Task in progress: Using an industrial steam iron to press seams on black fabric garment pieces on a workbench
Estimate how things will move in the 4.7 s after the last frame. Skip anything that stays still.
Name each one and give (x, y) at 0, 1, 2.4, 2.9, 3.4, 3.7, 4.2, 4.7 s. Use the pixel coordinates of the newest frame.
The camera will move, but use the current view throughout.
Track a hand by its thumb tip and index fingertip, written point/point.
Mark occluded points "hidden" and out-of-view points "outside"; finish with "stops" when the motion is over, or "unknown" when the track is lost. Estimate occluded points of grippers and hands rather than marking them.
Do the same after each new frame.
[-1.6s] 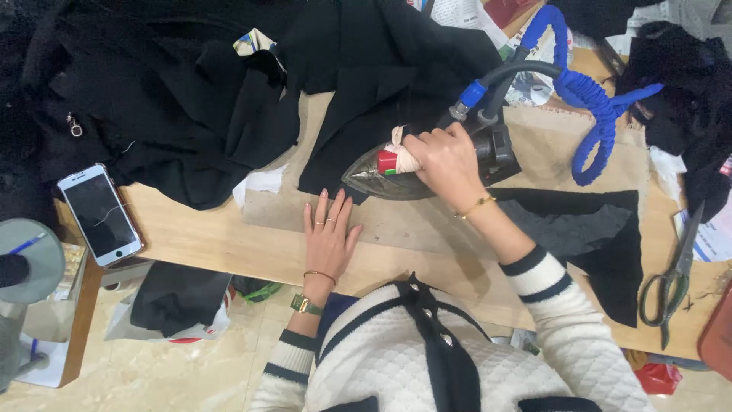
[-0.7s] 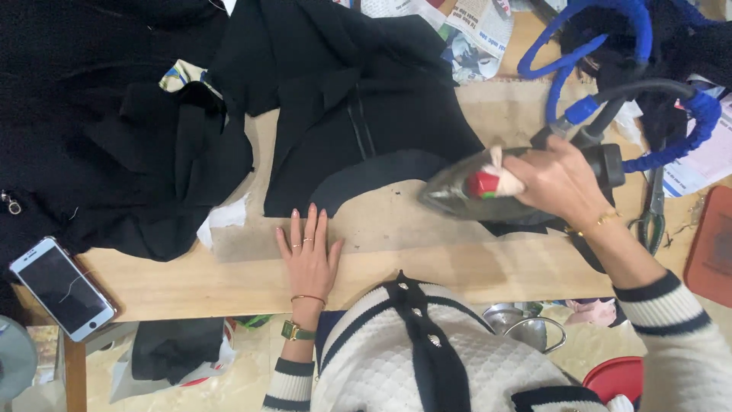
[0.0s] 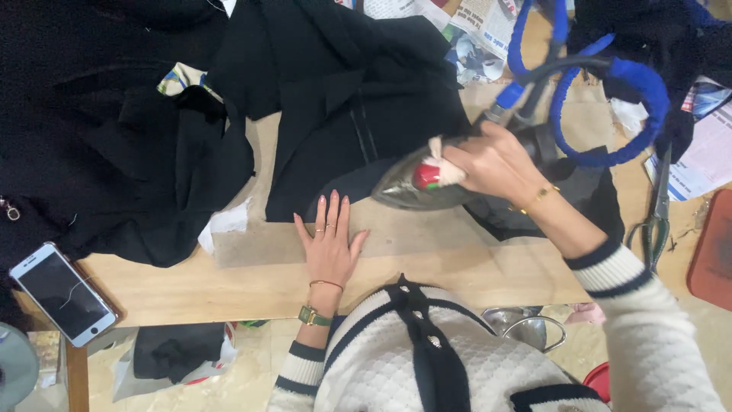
steam iron with red handle and blue hose: (463, 171) (433, 153) (420, 157) (426, 158) (427, 159) (423, 159) (415, 167) (380, 184)
left hand: (369, 231)/(348, 198) (368, 230)/(347, 198) (361, 230)/(333, 200) (363, 231)/(340, 200) (363, 231)/(337, 202) (361, 230)/(332, 202) (348, 241)/(313, 217) (325, 241)/(292, 221)
right hand: (454, 161)/(450, 160) (423, 146)/(416, 141) (405, 143)/(404, 143) (404, 137)/(401, 139) (405, 138)/(404, 142) (405, 140)/(406, 146) (395, 151)/(396, 155) (358, 172)/(355, 174)

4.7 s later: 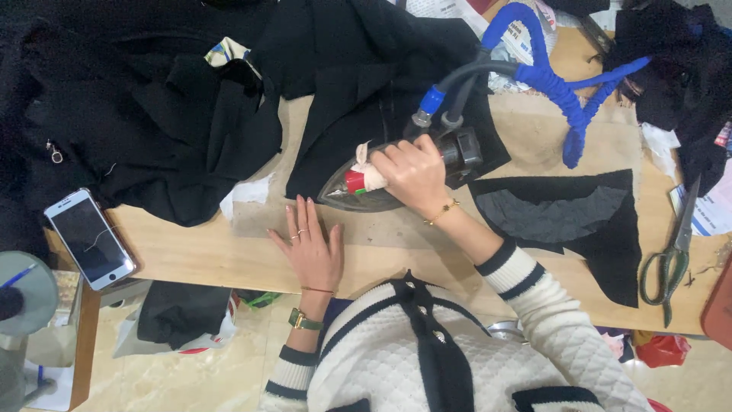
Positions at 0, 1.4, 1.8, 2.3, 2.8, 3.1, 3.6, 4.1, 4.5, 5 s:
steam iron with red handle and blue hose: (400, 173) (394, 175) (393, 175) (393, 175) (394, 175) (410, 168) (426, 163) stops
left hand: (338, 224)/(310, 200) (350, 227)/(323, 203) (347, 225)/(321, 203) (298, 211)/(270, 197) (328, 216)/(303, 194) (364, 227)/(342, 199) (376, 229)/(349, 194) stops
right hand: (380, 158)/(377, 160) (371, 157)/(368, 161) (371, 159)/(368, 162) (368, 158)/(367, 160) (370, 155)/(373, 160) (390, 151)/(389, 154) (409, 147)/(409, 146) stops

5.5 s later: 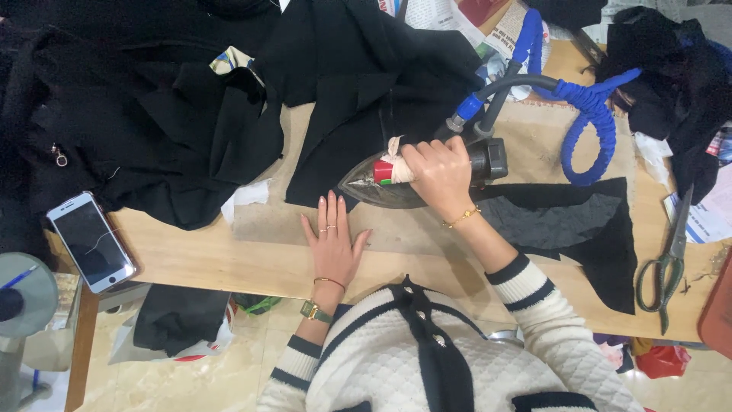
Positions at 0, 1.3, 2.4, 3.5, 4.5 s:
steam iron with red handle and blue hose: (422, 173) (399, 184) stops
left hand: (371, 230)/(344, 199) (345, 228)/(324, 199) (350, 226)/(332, 199) (377, 246)/(379, 226) (376, 240)/(379, 219)
right hand: (407, 153)/(409, 161) (380, 169)/(375, 169) (377, 166)/(373, 169) (341, 259)/(359, 246) (343, 261)/(360, 245)

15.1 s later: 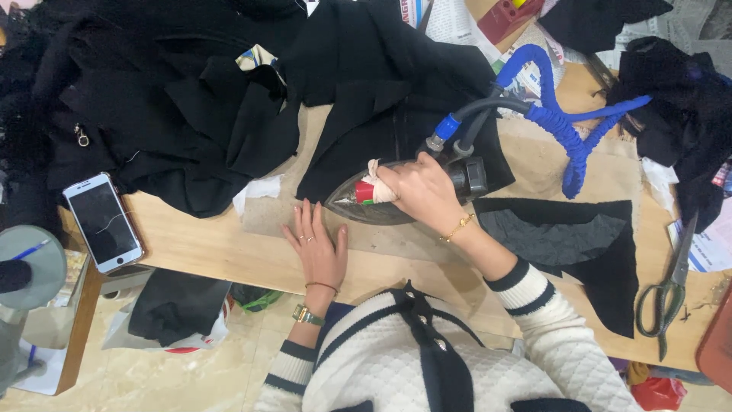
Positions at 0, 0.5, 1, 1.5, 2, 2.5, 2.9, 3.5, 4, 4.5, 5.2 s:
steam iron with red handle and blue hose: (406, 190) (405, 190) (404, 189) (405, 188) (411, 179) (431, 173) (430, 172) (433, 172) (462, 161) (474, 163) (476, 168)
left hand: (344, 226)/(319, 203) (344, 227)/(320, 203) (345, 226)/(320, 204) (348, 229)/(325, 205) (361, 236)/(345, 207) (374, 236)/(353, 201) (374, 236)/(355, 201) (376, 234)/(358, 200) (377, 236)/(360, 201) (385, 242)/(372, 211) (489, 242)/(482, 230)
right hand: (390, 190)/(381, 178) (388, 189)/(377, 177) (390, 187)/(380, 176) (390, 185)/(383, 173) (398, 169)/(393, 163) (419, 169)/(413, 157) (417, 172)/(412, 157) (416, 171)/(411, 158) (446, 159)/(443, 151) (459, 159)/(452, 147) (458, 163)/(458, 153)

